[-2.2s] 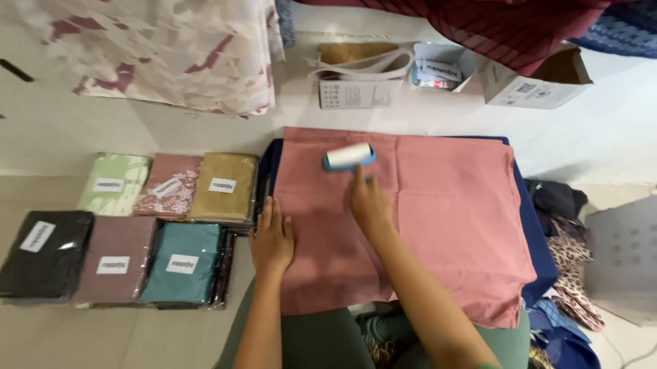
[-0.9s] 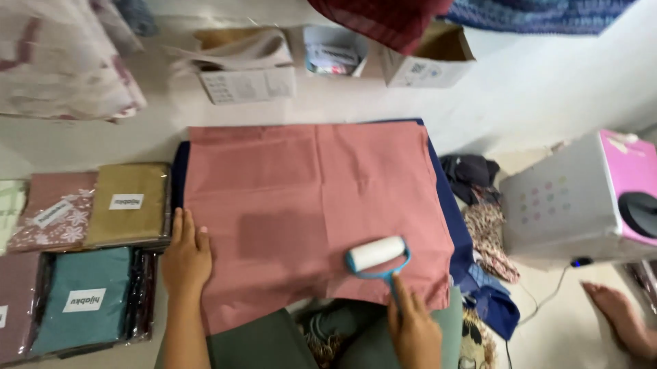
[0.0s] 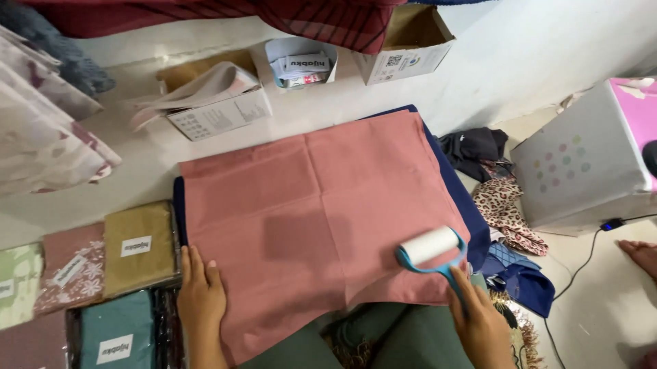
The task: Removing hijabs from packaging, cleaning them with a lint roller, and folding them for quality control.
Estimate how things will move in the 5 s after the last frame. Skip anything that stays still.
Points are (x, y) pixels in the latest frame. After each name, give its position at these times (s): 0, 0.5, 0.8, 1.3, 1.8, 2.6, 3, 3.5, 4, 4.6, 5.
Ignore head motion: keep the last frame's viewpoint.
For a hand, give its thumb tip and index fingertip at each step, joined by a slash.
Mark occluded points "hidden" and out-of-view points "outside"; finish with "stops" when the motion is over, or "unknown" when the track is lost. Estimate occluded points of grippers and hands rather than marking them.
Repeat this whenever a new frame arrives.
blue lint roller: (434, 256) (394, 121) (420, 160) (477, 176) (401, 40) (424, 51) stops
dusty pink hijab: (326, 220) (326, 220) (326, 220) (326, 220) (326, 220) (326, 227) (324, 206) (318, 182) (318, 204) (322, 216) (332, 210)
left hand: (213, 267)/(193, 248) (210, 268)/(191, 249) (209, 266)/(189, 248) (206, 266)/(186, 248) (197, 267)/(175, 252) (203, 353)/(212, 352) (164, 254)/(171, 269) (177, 250)/(176, 258) (202, 307)/(198, 310) (197, 313)/(199, 324) (194, 220)/(181, 224)
right hand: (452, 299)/(455, 270) (402, 142)/(408, 126) (429, 188)/(434, 165) (505, 220)/(512, 189) (455, 44)/(440, 32) (461, 267)/(457, 266) (464, 162)/(465, 166) (453, 156)/(455, 160) (444, 203)/(447, 198) (449, 211)/(452, 202) (431, 160)/(438, 147)

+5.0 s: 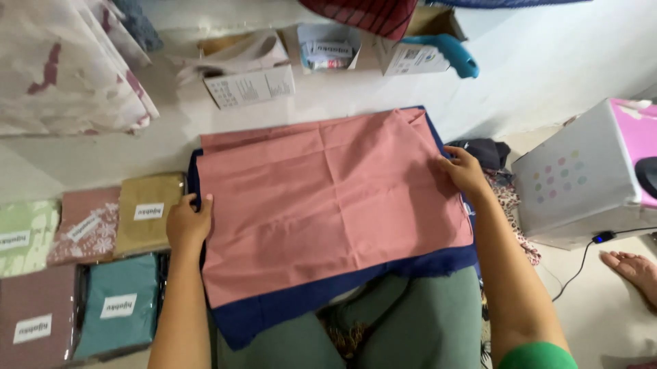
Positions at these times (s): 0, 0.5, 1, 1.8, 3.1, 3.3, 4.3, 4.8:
blue lint roller: (445, 47) (445, 47) (445, 47) (350, 184) (329, 171) (385, 202) (458, 222) (493, 135)
left hand: (208, 195)/(194, 199) (194, 170)/(191, 172) (208, 192)/(200, 187) (243, 233)/(234, 215) (246, 236)/(238, 215) stops
right hand: (437, 161)/(443, 151) (431, 140)/(439, 114) (499, 74)/(493, 69) (410, 187)/(394, 179) (353, 194)/(346, 174) (408, 229)/(404, 207) (471, 261)/(480, 236) (512, 180)/(530, 151)

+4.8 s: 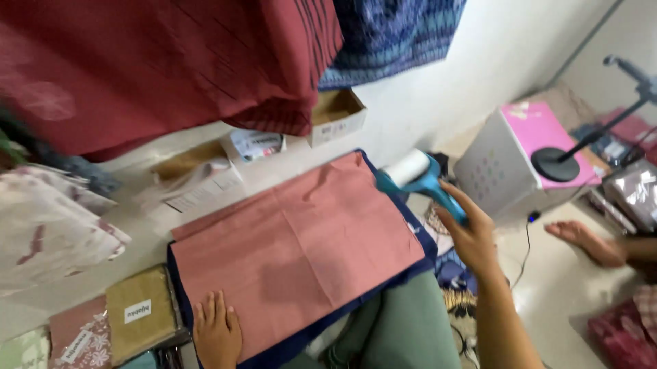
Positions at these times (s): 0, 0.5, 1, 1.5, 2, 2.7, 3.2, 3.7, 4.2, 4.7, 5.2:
blue lint roller: (415, 176) (341, 118) stops
dusty pink hijab: (300, 251) (300, 251) (298, 250) (297, 241) (283, 219) (275, 217) (326, 320) (341, 363) (304, 267) (305, 254) (302, 267)
left hand: (230, 310)/(219, 294) (226, 327)/(222, 320) (207, 358)/(206, 355) (212, 318)/(201, 305) (173, 254)/(162, 258) (182, 238)/(177, 238) (182, 357)/(173, 356) outside (159, 249)/(151, 253) (184, 239)/(173, 244) (174, 257)/(152, 262)
right hand: (437, 213)/(444, 186) (390, 139)/(387, 121) (412, 275)/(397, 257) (400, 245)/(398, 236) (358, 165)/(365, 166) (339, 167)/(344, 167) (412, 245)/(410, 243) (436, 283)/(433, 283) (359, 146)/(361, 150) (348, 157)/(359, 152) (389, 91)/(380, 109)

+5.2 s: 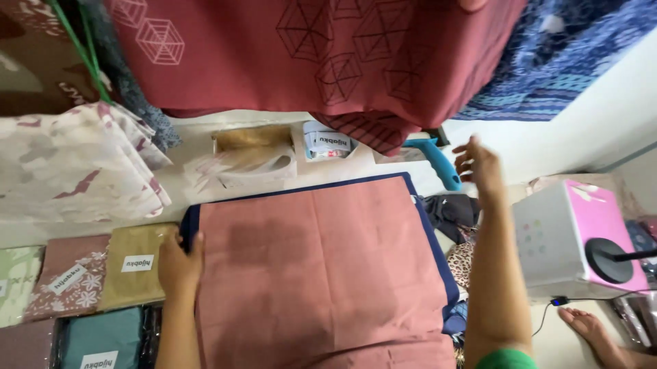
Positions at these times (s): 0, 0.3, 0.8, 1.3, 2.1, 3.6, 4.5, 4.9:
blue lint roller: (431, 154) (420, 139) (285, 308) (205, 220) (249, 212) (374, 326) (378, 290) (373, 221)
left hand: (201, 235)/(177, 233) (239, 294)/(222, 272) (225, 302)/(202, 287) (220, 300)/(203, 286) (220, 301)/(205, 283) (226, 301)/(206, 286) (270, 274)/(247, 250) (271, 275)/(249, 252)
right hand: (475, 137)/(456, 151) (436, 146)/(431, 118) (319, 326)/(308, 303) (229, 235)/(219, 216) (267, 230)/(259, 210) (395, 363)/(389, 338) (377, 292)/(379, 263) (377, 252)/(379, 231)

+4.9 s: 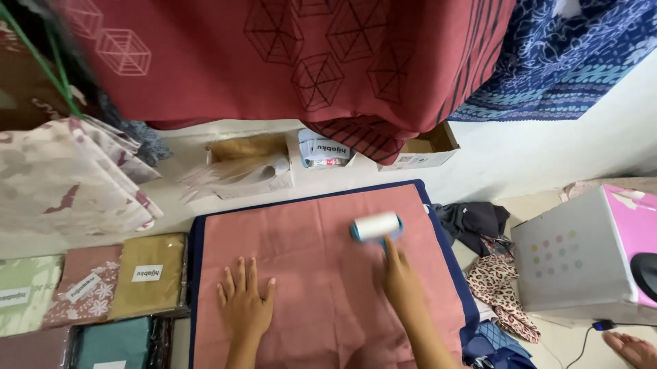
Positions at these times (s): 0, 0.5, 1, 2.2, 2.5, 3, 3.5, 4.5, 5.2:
blue lint roller: (378, 230) (393, 270) (422, 235) (251, 331) (315, 304) (482, 303) (442, 140) (444, 157) (444, 157)
dusty pink hijab: (326, 285) (326, 285) (326, 285) (326, 285) (326, 285) (326, 285) (326, 285) (341, 302) (345, 315)
left hand: (273, 284)/(251, 260) (273, 285)/(250, 260) (272, 286)/(250, 262) (232, 308)/(220, 288) (228, 314)/(218, 292) (234, 305)/(224, 282) (233, 317)/(227, 300) outside (165, 278)/(166, 275)
right hand: (384, 262)/(386, 239) (399, 314)/(403, 286) (425, 265)/(432, 243) (282, 340)/(260, 326) (347, 308)/(329, 300) (523, 327)/(505, 301) (460, 165)/(461, 143) (464, 329)/(458, 324) (491, 215)/(494, 224)

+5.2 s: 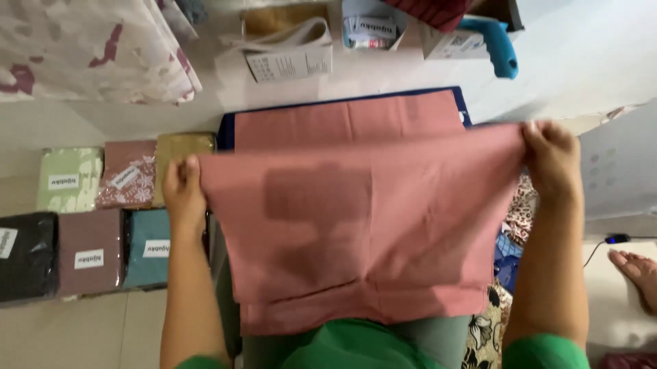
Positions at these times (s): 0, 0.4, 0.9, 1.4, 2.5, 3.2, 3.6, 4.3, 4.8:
blue lint roller: (493, 37) (493, 37) (493, 37) (476, 20) (247, 118) (340, 162) (325, 129) (367, 112) (408, 224)
dusty pink hijab: (364, 215) (354, 191) stops
left hand: (195, 157)/(196, 160) (229, 105)/(223, 107) (239, 123)/(229, 129) (243, 190)/(228, 187) (253, 187)/(238, 170) (256, 192)/(239, 175) (256, 192)/(238, 175) (297, 177)/(281, 156) (297, 179)/(282, 156)
right hand: (530, 123)/(531, 133) (459, 82)/(467, 93) (447, 100)/(459, 102) (461, 33)/(487, 7) (266, 139)/(255, 121) (352, 194)/(349, 170) (336, 156)/(334, 134) (373, 133)/(371, 116) (414, 263)/(414, 234)

